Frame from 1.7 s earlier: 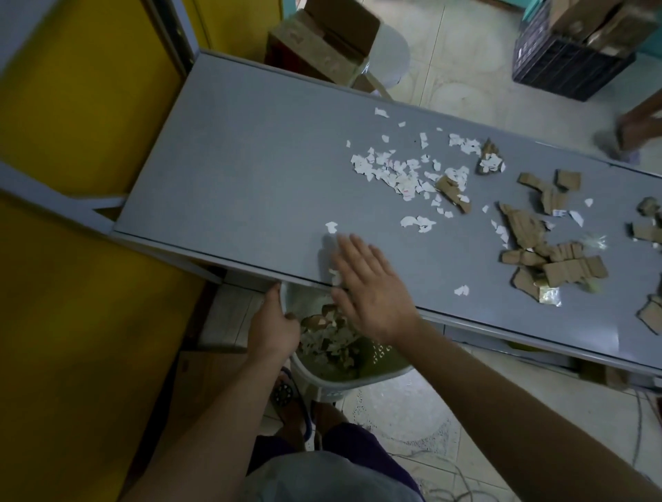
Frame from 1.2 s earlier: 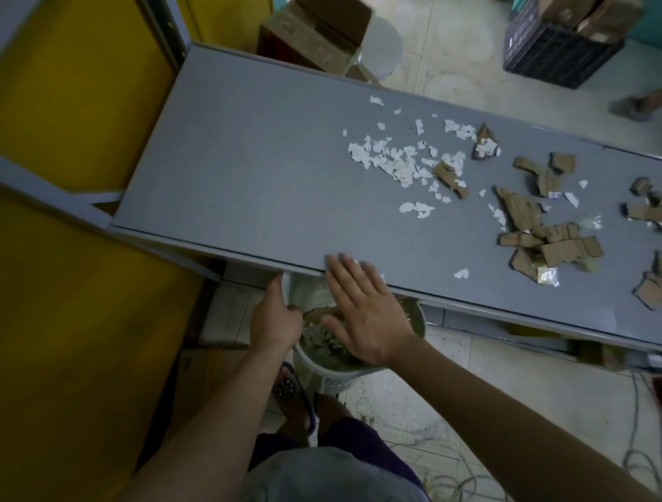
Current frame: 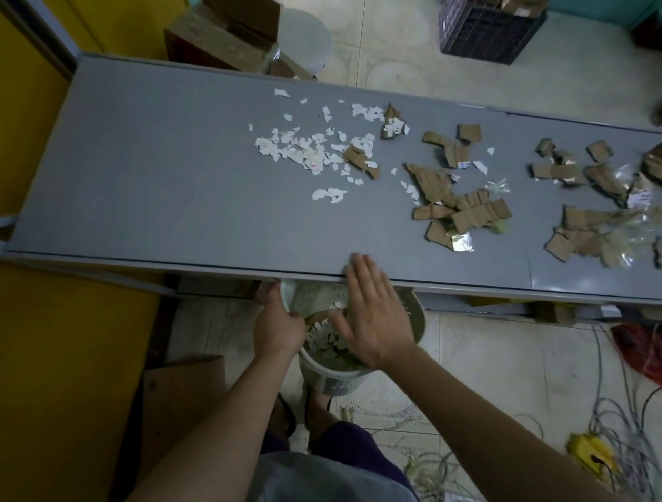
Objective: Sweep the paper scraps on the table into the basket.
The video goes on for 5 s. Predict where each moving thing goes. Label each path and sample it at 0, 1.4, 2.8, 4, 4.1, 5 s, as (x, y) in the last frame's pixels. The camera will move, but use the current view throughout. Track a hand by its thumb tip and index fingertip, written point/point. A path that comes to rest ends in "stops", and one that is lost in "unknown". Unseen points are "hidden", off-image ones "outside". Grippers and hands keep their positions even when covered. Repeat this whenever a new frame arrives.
pale green plastic basket: (343, 333) (318, 331) (312, 325) (302, 324) stops
large bunch of white paper scraps: (295, 150) (295, 150) (292, 174) (285, 191) (285, 191) (278, 190)
left hand: (297, 311)/(289, 285) (260, 309)/(250, 280) (246, 310)/(236, 281) (234, 303)/(222, 280) (232, 303)/(221, 280) (235, 302)/(232, 282)
right hand: (331, 306)/(354, 263) (295, 271)/(303, 233) (260, 200)/(275, 172) (238, 149)/(255, 118) (238, 150)/(254, 123) (266, 213)/(285, 179)

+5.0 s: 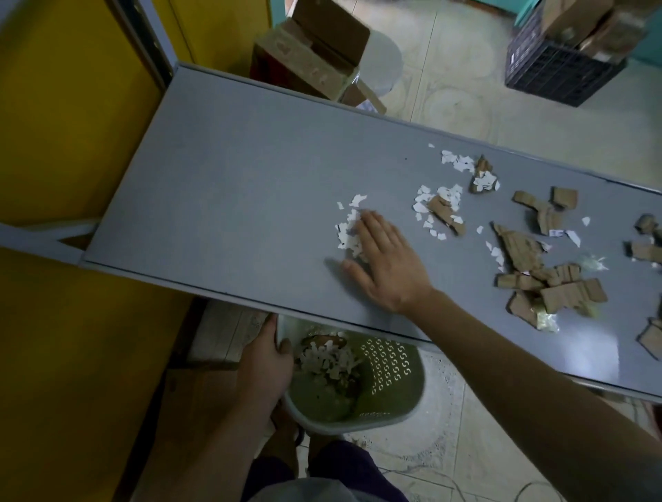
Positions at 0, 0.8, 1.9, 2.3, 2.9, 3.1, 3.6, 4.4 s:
pale green plastic basket: (352, 375) (355, 375) (347, 386) (368, 395) (409, 387) (411, 382) (415, 378) (411, 383)
large bunch of white paper scraps: (352, 230) (348, 276) (318, 370) hidden hidden hidden hidden hidden
brown cardboard strip with white scraps: (447, 215) (447, 215) (447, 215) (447, 215) (430, 210) (424, 209) (418, 266) (408, 315)
left hand: (287, 338)/(286, 315) (290, 340)/(286, 310) (294, 342)/(295, 313) (314, 354)/(313, 321) (343, 354)/(345, 335) (345, 354)/(346, 332) (349, 352)/(348, 329) (348, 351)/(344, 325)
right hand: (344, 260)/(362, 220) (352, 282)/(365, 236) (319, 349)/(326, 299) (364, 346)/(372, 299) (423, 225)/(441, 189) (410, 228)/(423, 196) (418, 240)/(421, 206) (412, 304)/(411, 263)

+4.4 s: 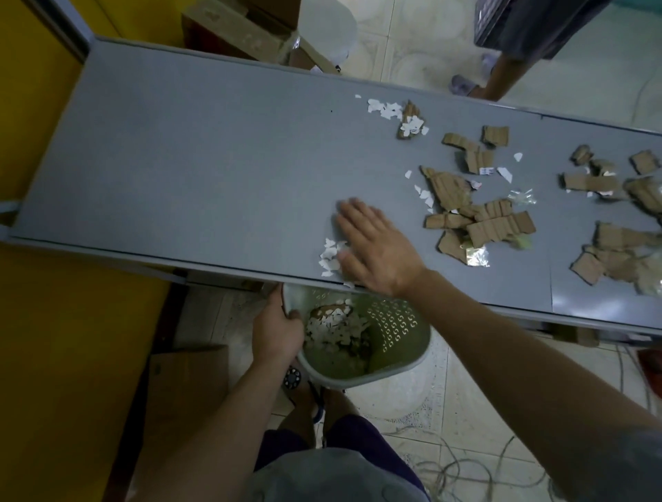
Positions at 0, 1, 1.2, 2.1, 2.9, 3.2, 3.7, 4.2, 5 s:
pale green plastic basket: (357, 334) (370, 343) (380, 339) (385, 335) (387, 340) (386, 341) (381, 340) (374, 341) (395, 350)
cardboard scrap topped with white paper bits: (411, 121) (411, 121) (411, 121) (411, 121) (411, 121) (388, 225) (370, 268) (350, 318) hidden
left hand: (294, 309)/(290, 285) (312, 315)/(312, 293) (317, 312)/(318, 294) (317, 312)/(317, 303) (318, 314)/(315, 304) (317, 315)/(318, 302) (316, 312)/(321, 297) (319, 309)/(323, 293) (336, 325)/(336, 305)
right hand: (339, 252)/(341, 214) (370, 286)/(371, 242) (394, 209)/(407, 169) (357, 219)/(363, 182) (343, 148)/(354, 128) (368, 193)/(373, 171) (349, 227)/(360, 192) (348, 320)/(348, 277) (386, 341)/(378, 301)

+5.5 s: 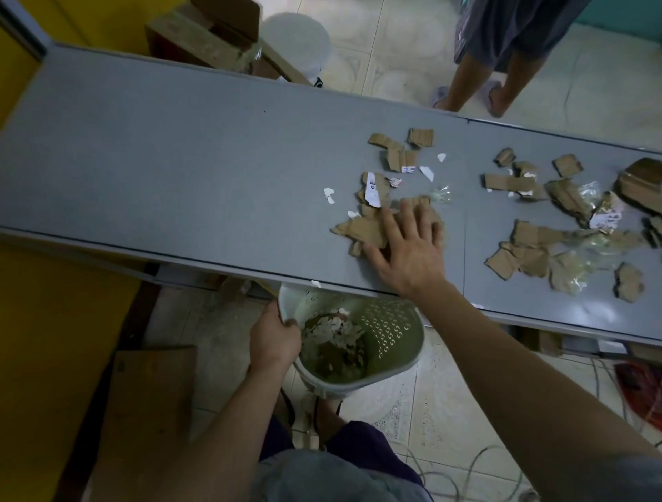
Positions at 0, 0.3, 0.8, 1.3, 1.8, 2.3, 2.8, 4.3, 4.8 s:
pale green plastic basket: (352, 340) (353, 345) (345, 349) (344, 351) (352, 346) (354, 341) (355, 341) (372, 353) (397, 343)
bunch of torn cardboard pieces: (381, 228) (348, 273) (335, 342) hidden hidden hidden hidden hidden hidden
cardboard piece with long white label: (373, 189) (373, 189) (373, 189) (373, 189) (369, 184) hidden hidden (350, 359) (350, 359)
left hand: (290, 320)/(288, 303) (294, 320)/(296, 307) (289, 328)/(291, 307) (288, 326)/(291, 308) (291, 319)/(296, 302) (291, 314)/(294, 297) (291, 316)/(294, 297) (317, 322)/(320, 306) (335, 318)/(342, 303)
right hand: (368, 243)/(387, 208) (341, 301)/(349, 255) (339, 291)/(346, 252) (321, 341)/(326, 301) (343, 224)/(364, 182) (338, 262)/(340, 228) (314, 256)/(319, 224) (379, 295)/(386, 257) (414, 222)/(429, 189)

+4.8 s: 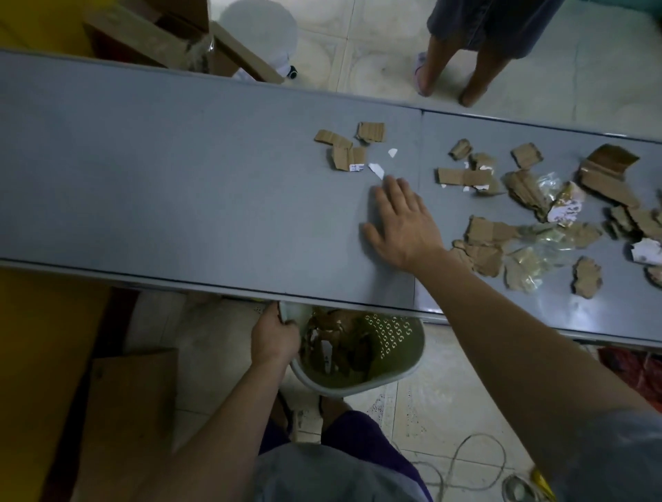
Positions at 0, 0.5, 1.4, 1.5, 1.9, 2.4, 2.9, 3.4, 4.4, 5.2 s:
pale green plastic basket: (354, 348) (352, 347) (360, 354) (361, 352) (350, 349) (350, 352) (346, 351) (341, 355) (413, 367) (445, 369)
square cardboard piece: (371, 131) (371, 131) (371, 131) (378, 133) (344, 199) (343, 235) (327, 261) hidden hidden hidden
short cardboard strip: (329, 138) (329, 138) (329, 138) (328, 137) (305, 222) (315, 268) (309, 266) (301, 302) hidden hidden
cardboard piece with small white label: (349, 158) (349, 158) (349, 158) (343, 159) (341, 222) (339, 293) (330, 300) hidden hidden hidden
cluster of flat cardboard pieces: (486, 242) (486, 242) (486, 242) (486, 242) (486, 242) (486, 242) (486, 242) (486, 242) (465, 251) (450, 358)
left hand: (290, 324)/(297, 308) (294, 325)/(299, 304) (293, 327)/(295, 306) (290, 326)/(292, 306) (285, 326)/(289, 306) (284, 324)/(289, 307) (285, 320)/(289, 300) (287, 318)/(292, 305) (352, 341)/(353, 321) (388, 348)/(386, 330)
right hand: (364, 222)/(382, 186) (342, 346)/(333, 309) (332, 182)/(349, 140) (320, 164)/(340, 127) (302, 246)/(311, 213) (360, 171)/(379, 146) (318, 279)/(330, 236) (308, 317)/(311, 275) (450, 254)/(471, 217) (456, 338)/(446, 298)

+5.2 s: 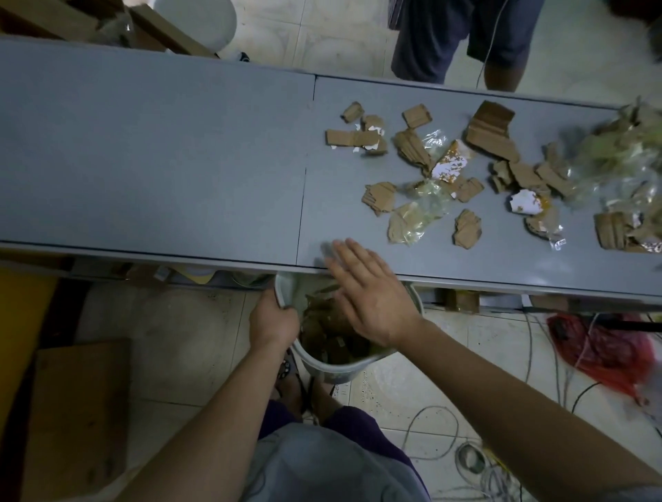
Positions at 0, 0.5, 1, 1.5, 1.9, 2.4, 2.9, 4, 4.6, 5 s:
pale green plastic basket: (345, 328) (351, 329) (355, 330) (360, 330) (360, 331) (356, 333) (358, 332) (356, 334) stops
angular cardboard piece: (379, 198) (379, 198) (379, 198) (379, 198) (379, 198) (348, 265) hidden hidden hidden hidden
crumpled clear plastic wrapper: (417, 214) (417, 214) (417, 214) (423, 194) (424, 215) (393, 237) hidden (349, 322) hidden hidden
left hand: (288, 310)/(290, 294) (295, 312)/(296, 294) (299, 309)/(300, 292) (298, 309)/(302, 292) (300, 311)/(306, 295) (300, 310)/(303, 294) (297, 313)/(305, 292) (298, 312)/(302, 291) stops
right hand: (337, 292)/(332, 255) (347, 290)/(345, 255) (330, 277)/(339, 242) (374, 218)/(401, 187) (382, 247)/(398, 211) (346, 261)/(360, 227) (342, 337)/(327, 303) (366, 310)/(360, 282) (360, 293)/(366, 286) (373, 310)/(370, 298)

